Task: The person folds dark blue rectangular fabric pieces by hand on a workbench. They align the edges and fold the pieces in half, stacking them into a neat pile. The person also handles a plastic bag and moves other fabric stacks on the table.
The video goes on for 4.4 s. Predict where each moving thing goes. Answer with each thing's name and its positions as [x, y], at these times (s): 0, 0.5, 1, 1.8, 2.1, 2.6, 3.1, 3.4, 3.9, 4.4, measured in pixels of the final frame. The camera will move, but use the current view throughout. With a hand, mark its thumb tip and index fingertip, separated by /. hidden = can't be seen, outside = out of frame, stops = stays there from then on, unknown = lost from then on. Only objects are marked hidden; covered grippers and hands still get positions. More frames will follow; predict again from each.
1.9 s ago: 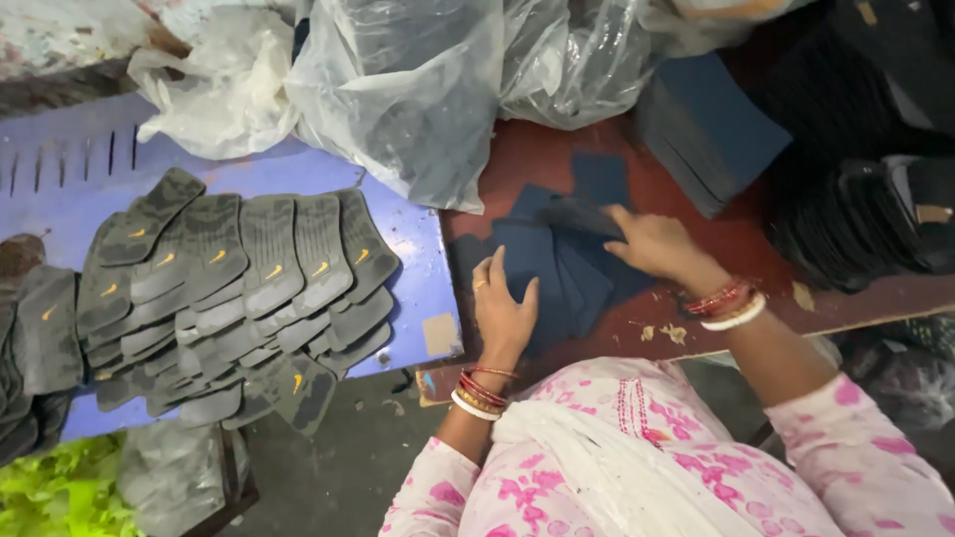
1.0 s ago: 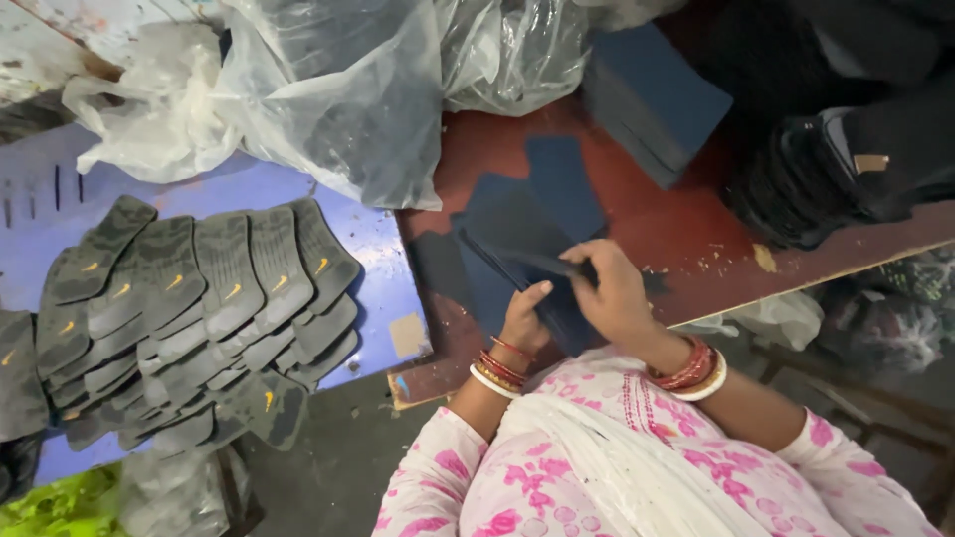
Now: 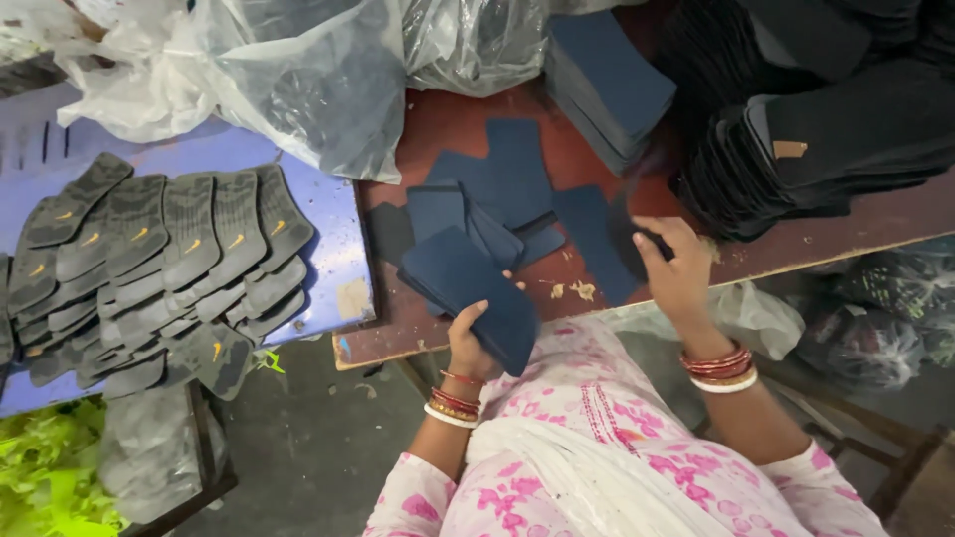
bundle of dark blue fabric pieces: [472, 295] [472, 311] [502, 302] [510, 306] [524, 310] [502, 303] [506, 300] [522, 300] [501, 306] [532, 295]
left hand: [484, 305]/[502, 274] [460, 313]/[495, 281] [516, 317]/[531, 293] [517, 319]/[530, 293] [524, 329]/[536, 300] [491, 306]/[521, 278] [503, 302]/[535, 270] [522, 312]/[543, 283] [488, 298]/[526, 287] [529, 297]/[542, 275]
right hand: [639, 237]/[638, 221] [627, 239]/[621, 225] [523, 309]/[526, 264] [517, 291]/[525, 264] [516, 284]/[513, 235] [653, 271]/[630, 263] [609, 245]/[619, 224] [536, 278]/[544, 229] [607, 247]/[601, 234] [552, 286]/[556, 247]

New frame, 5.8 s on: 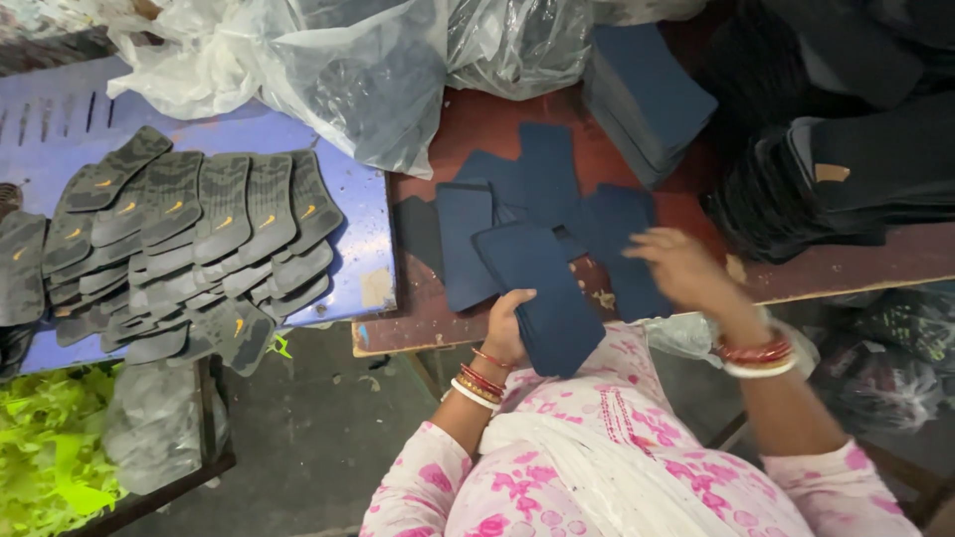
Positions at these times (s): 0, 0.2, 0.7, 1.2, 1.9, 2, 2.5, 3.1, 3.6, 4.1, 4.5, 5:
bundle of dark blue fabric pieces: [540, 295] [550, 292] [558, 294] [532, 296] [557, 286] [550, 286] [544, 284] [561, 293] [565, 286] [566, 293] [573, 293] [575, 303]
left hand: [527, 292]/[566, 272] [548, 287]/[565, 283] [547, 297]/[564, 279] [524, 287]/[562, 267] [551, 291]/[565, 285] [542, 283]/[556, 277] [539, 285]/[548, 278] [543, 281]/[557, 273] [560, 285]/[583, 272] [549, 274]/[585, 264] [555, 275]/[574, 266] [546, 282]/[563, 275]
right hand: [656, 264]/[633, 249] [565, 287]/[582, 249] [569, 279]/[587, 240] [658, 275]/[630, 268] [572, 287]/[597, 242] [572, 288]/[588, 245] [560, 293]/[581, 245] [594, 262]/[604, 243] [594, 268]/[595, 234] [603, 262]/[620, 221] [599, 252]/[598, 225] [621, 241]/[628, 222]

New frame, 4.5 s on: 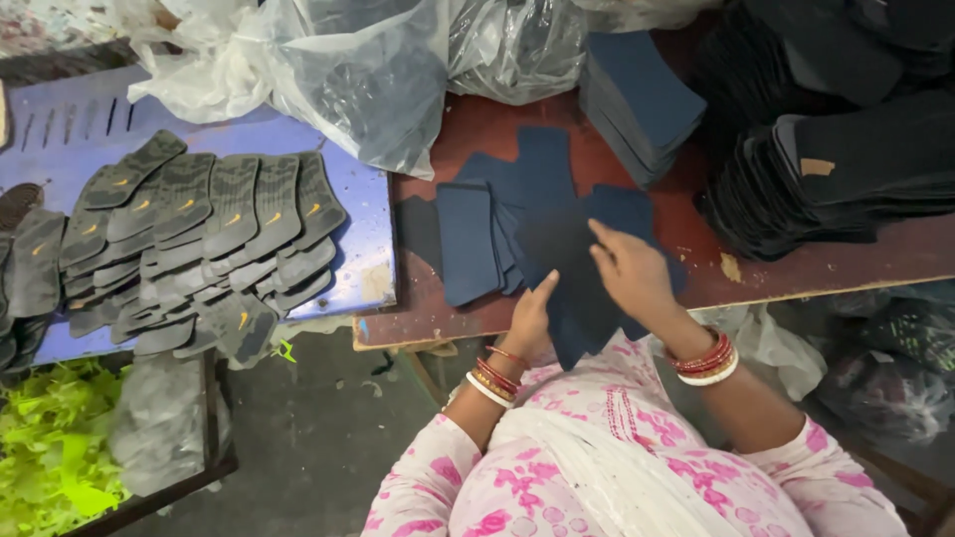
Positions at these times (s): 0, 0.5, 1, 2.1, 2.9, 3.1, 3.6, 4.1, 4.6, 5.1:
bundle of dark blue fabric pieces: [469, 243] [469, 243] [469, 243] [469, 243] [500, 249] [504, 264] [514, 266] [529, 273] [566, 278] [558, 272]
left hand: [552, 274]/[571, 265] [543, 281]/[560, 274] [542, 279]/[555, 270] [549, 269]/[539, 250] [483, 245]/[469, 240] [490, 243]/[491, 239] [511, 263]/[513, 240] [513, 251]/[551, 244] [559, 258]/[578, 253] [539, 256]/[578, 251]
right hand: [594, 250]/[593, 224] [616, 240]/[622, 220] [597, 276]/[601, 254] [616, 265]/[629, 254] [510, 230]/[537, 213] [505, 240]/[525, 234] [531, 249]/[519, 230] [613, 248]/[619, 217] [605, 241]/[611, 220] [607, 260]/[601, 234]

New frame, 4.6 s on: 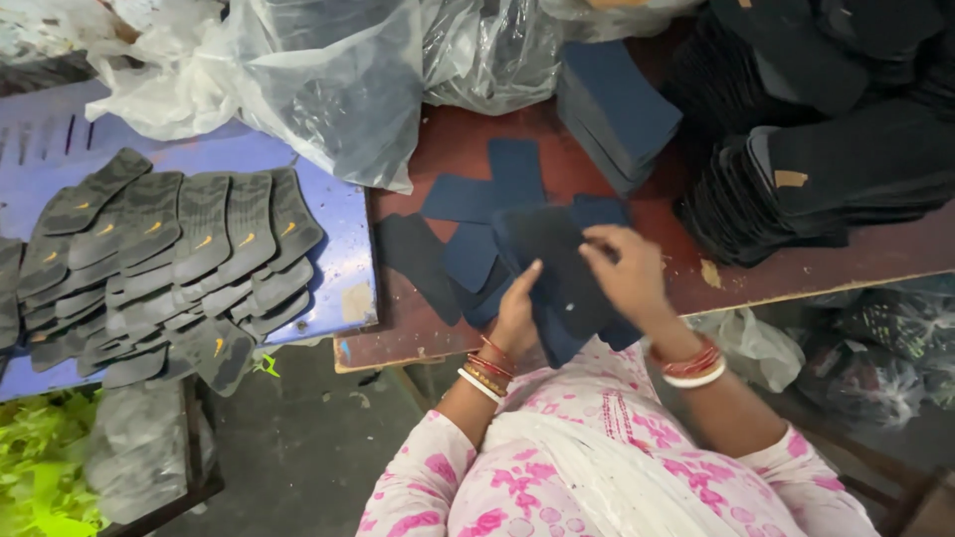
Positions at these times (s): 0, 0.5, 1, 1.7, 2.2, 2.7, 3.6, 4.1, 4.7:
bundle of dark blue fabric pieces: [549, 286] [542, 281] [542, 283] [545, 295] [536, 296] [528, 288] [546, 290] [527, 293] [539, 280]
left hand: [542, 265]/[560, 259] [522, 263]/[561, 257] [521, 261]/[560, 256] [527, 265]/[555, 258] [499, 260]/[548, 257] [496, 257]/[538, 242] [522, 260]/[558, 246] [488, 254]/[539, 243] [500, 252]/[527, 244]
right hand: [587, 247]/[592, 226] [590, 266]/[583, 240] [593, 256]/[619, 217] [564, 271]/[581, 241] [605, 276]/[596, 256] [623, 258]/[641, 224] [561, 290]/[558, 257] [618, 277]/[594, 275] [618, 249]/[631, 212]

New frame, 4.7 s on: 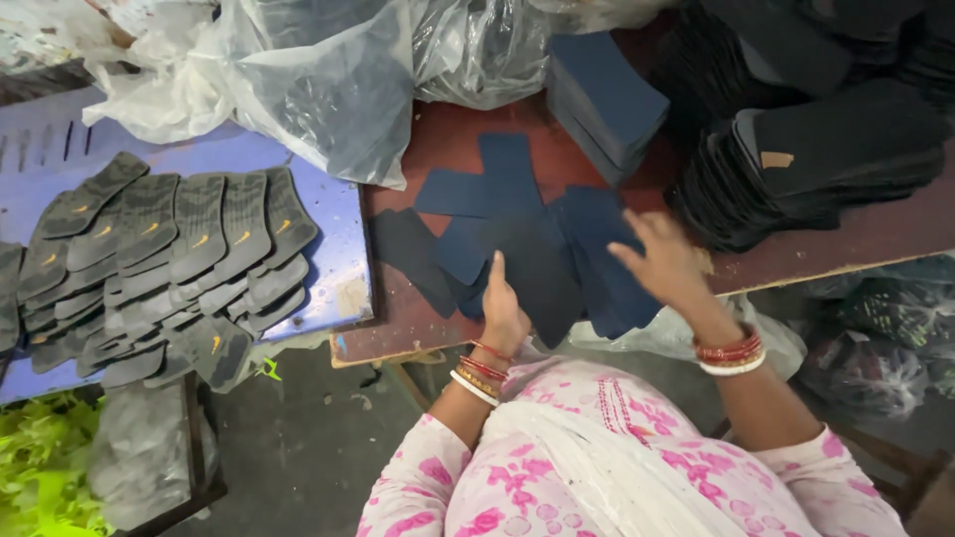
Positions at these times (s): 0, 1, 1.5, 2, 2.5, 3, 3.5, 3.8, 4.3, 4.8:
dark blue fabric piece: [507, 176] [517, 161] [600, 215] hidden hidden hidden hidden hidden hidden hidden
dark blue fabric piece: [454, 194] [454, 194] [454, 194] [454, 194] [454, 194] [520, 175] hidden hidden hidden hidden
left hand: [499, 254]/[526, 245] [519, 190]/[505, 181] [522, 209]/[520, 211] [511, 181]/[510, 170] [532, 204]/[539, 178] [506, 172]/[507, 159] [489, 231]/[448, 195] [535, 227]/[546, 226] [504, 266]/[477, 231] [552, 247]/[548, 228]
right hand: [616, 248]/[628, 211] [643, 243]/[627, 240] [624, 237]/[631, 203] [660, 272]/[669, 242] [640, 280]/[629, 244] [654, 225]/[669, 187] [635, 243]/[652, 195] [588, 238]/[594, 190] [650, 253]/[676, 206] [627, 234]/[625, 215]

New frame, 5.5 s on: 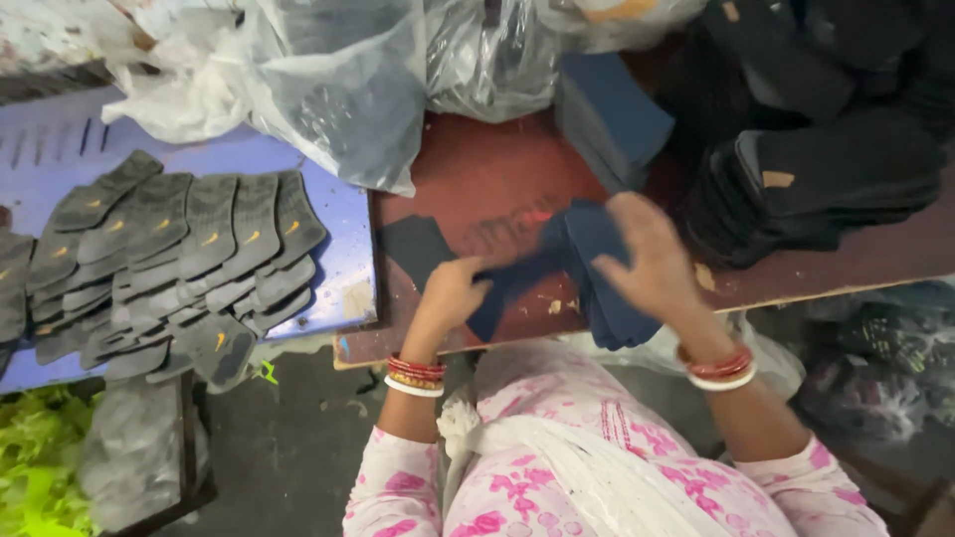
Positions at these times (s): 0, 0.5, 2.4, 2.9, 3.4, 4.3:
stack of dark blue fabric pieces: [609, 273] [609, 273] [593, 252] [581, 242] [600, 275] [622, 230]
left hand: [486, 275]/[483, 259] [450, 260]/[398, 252] [593, 271]/[569, 250] unknown
right hand: [598, 262]/[614, 202] [646, 263]/[670, 211] [605, 257]/[650, 236] [588, 273]/[610, 270] [602, 286]/[594, 240] [638, 257]/[686, 202]

